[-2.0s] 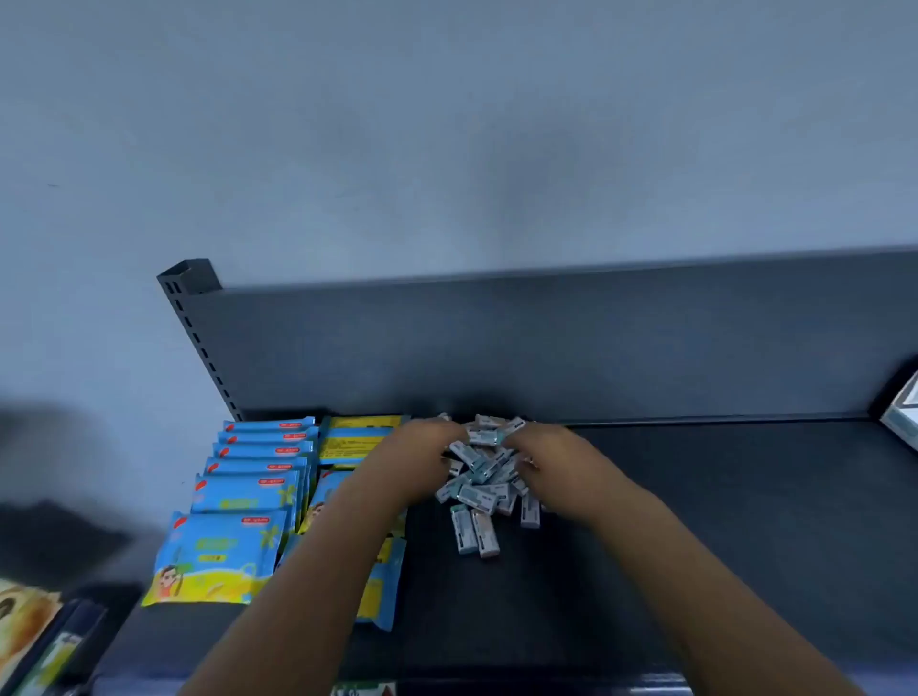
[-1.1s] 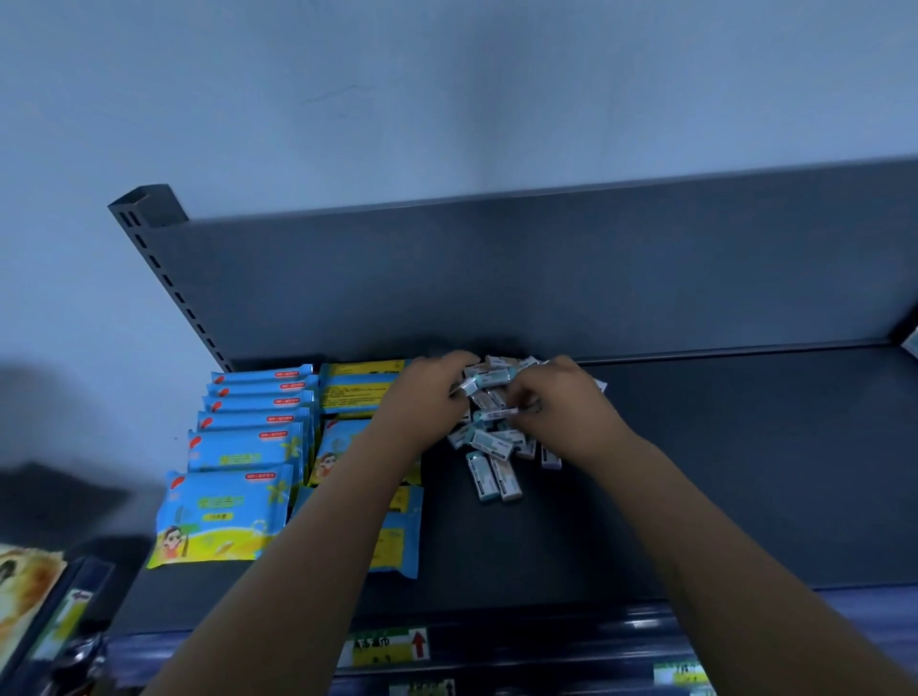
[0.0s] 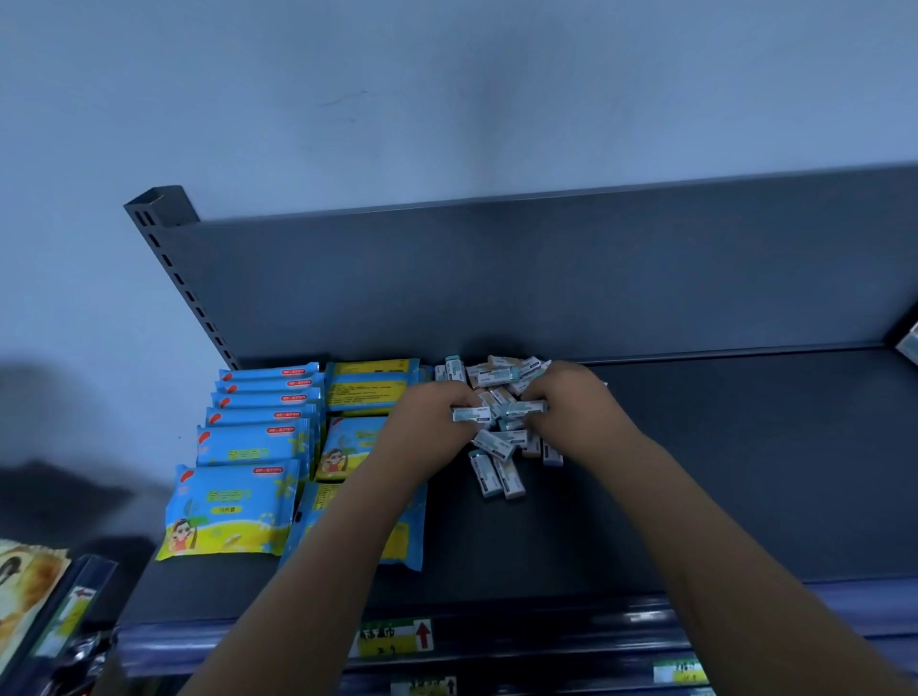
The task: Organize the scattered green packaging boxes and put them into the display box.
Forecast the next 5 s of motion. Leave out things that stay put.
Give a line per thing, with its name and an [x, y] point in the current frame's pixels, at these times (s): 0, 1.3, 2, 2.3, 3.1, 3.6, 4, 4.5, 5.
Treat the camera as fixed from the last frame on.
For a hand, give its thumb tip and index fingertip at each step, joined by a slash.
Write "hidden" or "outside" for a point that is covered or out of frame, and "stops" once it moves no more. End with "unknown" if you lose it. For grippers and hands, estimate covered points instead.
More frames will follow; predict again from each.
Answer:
small green and white box: [470, 415] outside outside outside outside outside outside outside outside
small green and white box: [522, 409] outside outside outside outside outside outside stops
left hand: [474, 423]/[477, 407] outside outside outside outside outside outside outside/[904, 352] [838, 371]/[763, 362]
right hand: [528, 415]/[530, 410] outside outside outside outside outside outside outside [888, 358]/[869, 340]

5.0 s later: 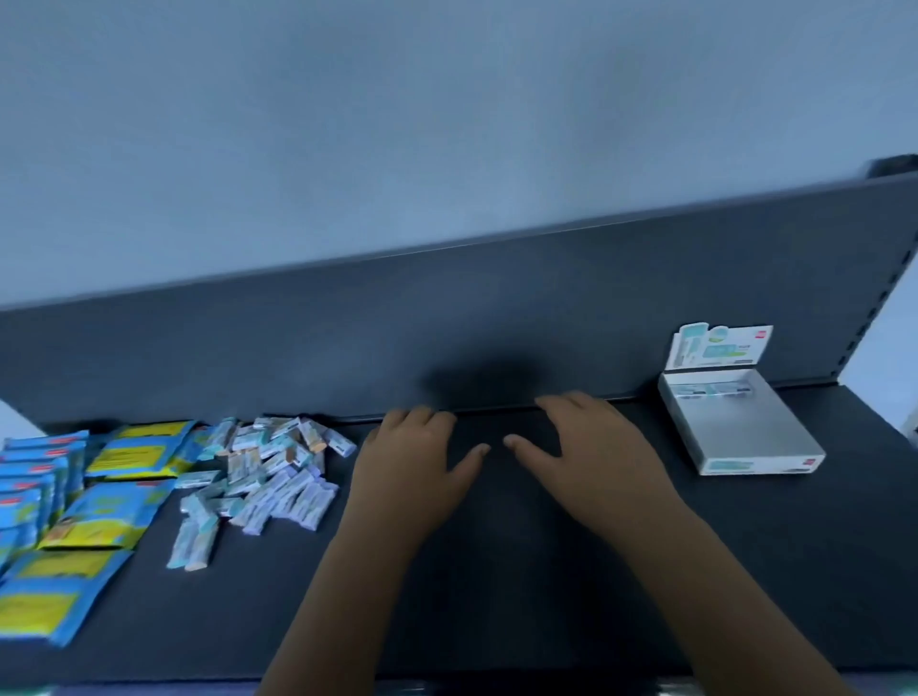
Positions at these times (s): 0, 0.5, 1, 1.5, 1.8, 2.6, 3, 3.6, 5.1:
small green and white box: [222, 435] [222, 435] [209, 440] [227, 442] [226, 437] [223, 421] [411, 428] [593, 405] [692, 404]
small green and white box: [197, 479] [197, 479] [197, 479] [197, 479] [196, 476] [284, 431] [478, 426] [667, 398] [759, 379]
left hand: [481, 446]/[449, 430] [361, 453]/[345, 439] [181, 450]/[213, 427] [199, 440]/[226, 431] [191, 447]/[195, 442] [195, 428]/[212, 408] [386, 440]/[407, 414] [587, 411]/[602, 395] [676, 422]/[687, 413]
right hand: [511, 435]/[540, 408] [368, 443]/[396, 405] [210, 459]/[236, 450] [192, 482]/[210, 476] [186, 477]/[200, 472] [270, 447]/[267, 434] [484, 445]/[475, 431] [684, 410]/[678, 408] [801, 371]/[785, 365]

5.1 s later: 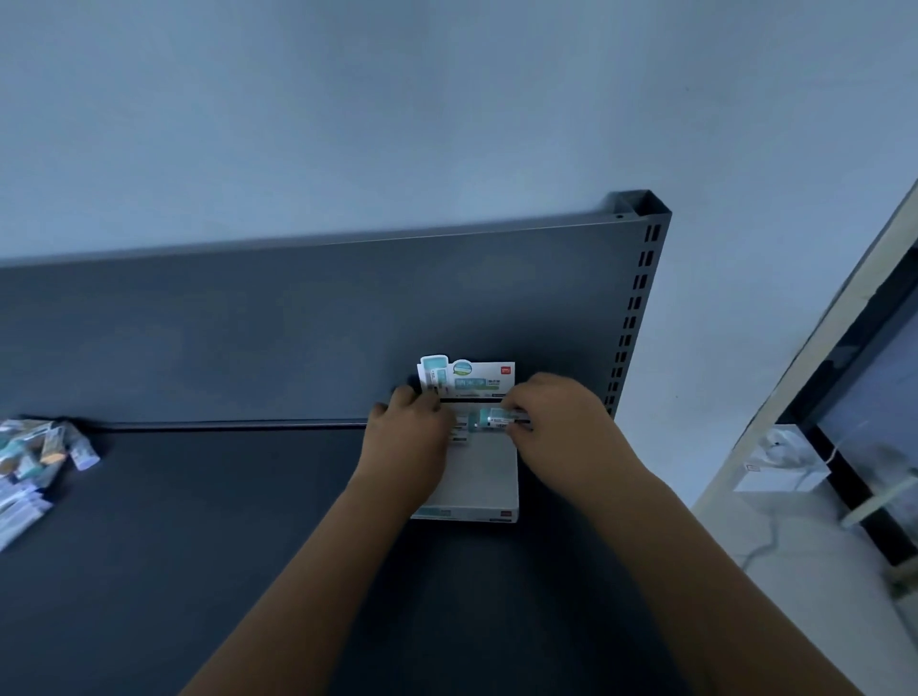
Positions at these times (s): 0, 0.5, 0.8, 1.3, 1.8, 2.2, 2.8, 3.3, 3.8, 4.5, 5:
small green and white box: [459, 435] [459, 437] [459, 437] [446, 435] [438, 435] stops
small green and white box: [502, 418] [481, 435] [478, 436] [477, 435] [485, 435] stops
left hand: [422, 456]/[430, 447] [411, 459]/[422, 459] [409, 462]/[421, 461] [428, 423]/[420, 414] [370, 418]/[354, 405] [325, 425]/[313, 406] [65, 446]/[92, 420] outside outside outside outside
right hand: [512, 418]/[507, 409] [506, 432]/[492, 427] [521, 472]/[508, 462] [478, 422]/[488, 416] [438, 403]/[455, 388] [361, 418]/[391, 392] [79, 438]/[136, 400] outside/[21, 422] outside outside outside

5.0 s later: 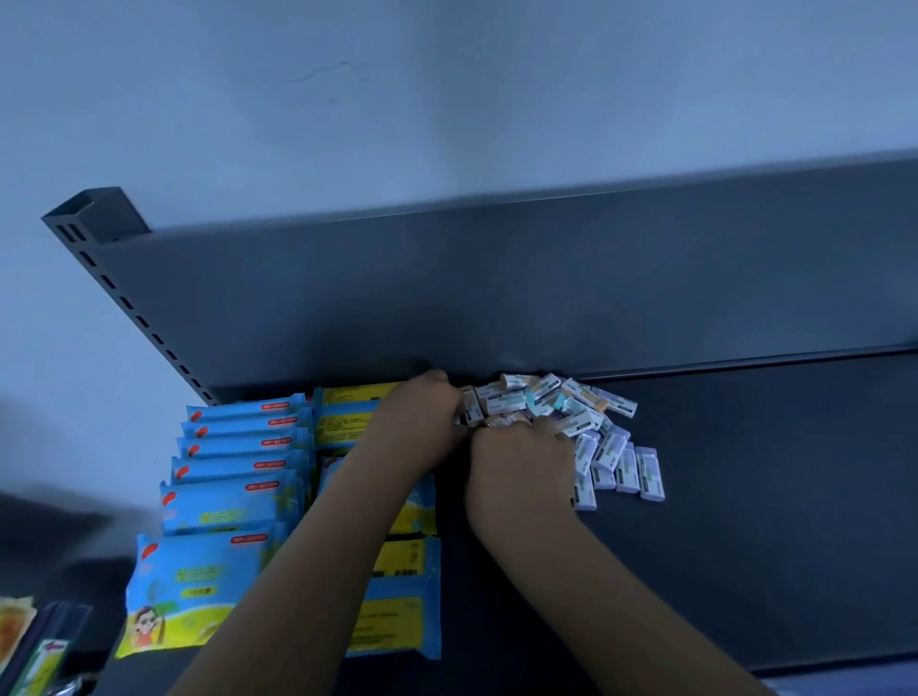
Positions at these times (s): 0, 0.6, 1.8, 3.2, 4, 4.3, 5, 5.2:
small green and white box: hidden hidden [486, 442] outside outside outside outside outside
small green and white box: hidden [515, 423] [541, 434] outside outside outside outside outside
left hand: [466, 419]/[449, 420] [468, 422]/[452, 407] [466, 445]/[473, 445] outside outside outside outside outside
right hand: [486, 459]/[491, 452] [516, 436]/[514, 426] [543, 444]/[544, 438] outside outside outside outside outside

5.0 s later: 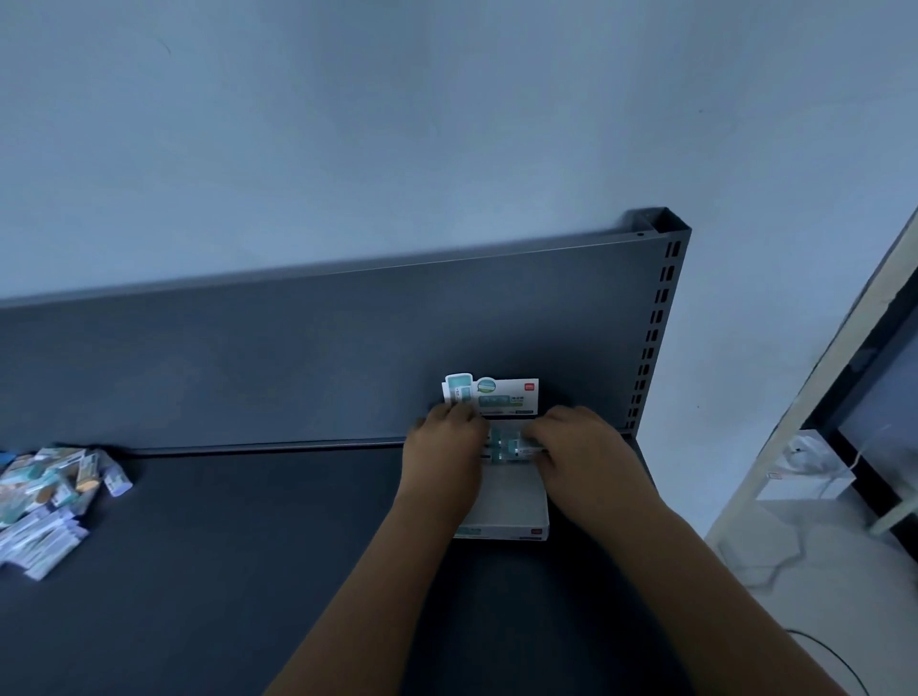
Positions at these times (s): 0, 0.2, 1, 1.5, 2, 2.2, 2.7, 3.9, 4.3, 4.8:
small green and white box: [522, 451] [514, 450] [501, 452] [513, 453] stops
left hand: [445, 479]/[465, 460] [448, 475]/[465, 461] [462, 472]/[459, 472] [429, 455]/[403, 424] [304, 492]/[288, 457] [230, 498]/[234, 454] [130, 518]/[144, 478] outside outside outside
right hand: [543, 448]/[530, 442] [540, 450]/[529, 445] [540, 470]/[533, 463] [488, 437]/[498, 415] [330, 474]/[367, 420] [247, 479]/[297, 429] [122, 511]/[188, 450] outside outside/[7, 520] outside

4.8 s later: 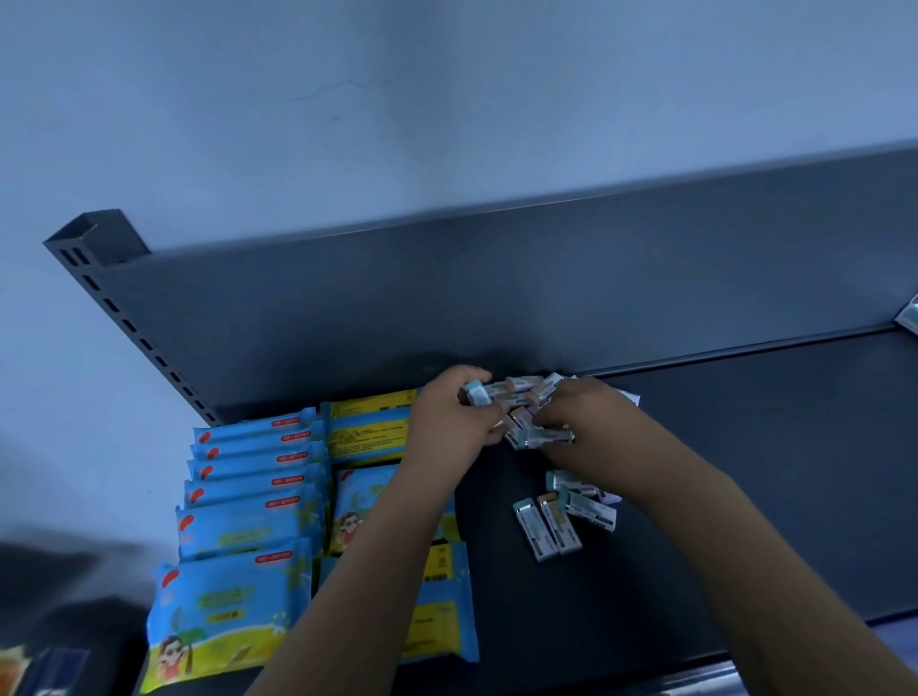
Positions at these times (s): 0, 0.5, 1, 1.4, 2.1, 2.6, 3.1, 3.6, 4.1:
small green and white box: [478, 393] [494, 401] [588, 404] [774, 405] outside outside outside outside hidden
small green and white box: [546, 435] [567, 431] [648, 407] [834, 392] outside outside outside outside outside
left hand: [503, 406]/[496, 382] [520, 411]/[512, 395] [607, 407]/[610, 398] [785, 420]/[787, 390] outside outside outside outside outside
right hand: [555, 448]/[554, 448] [575, 444]/[559, 433] [652, 422]/[640, 405] [842, 405]/[827, 394] outside outside outside outside outside

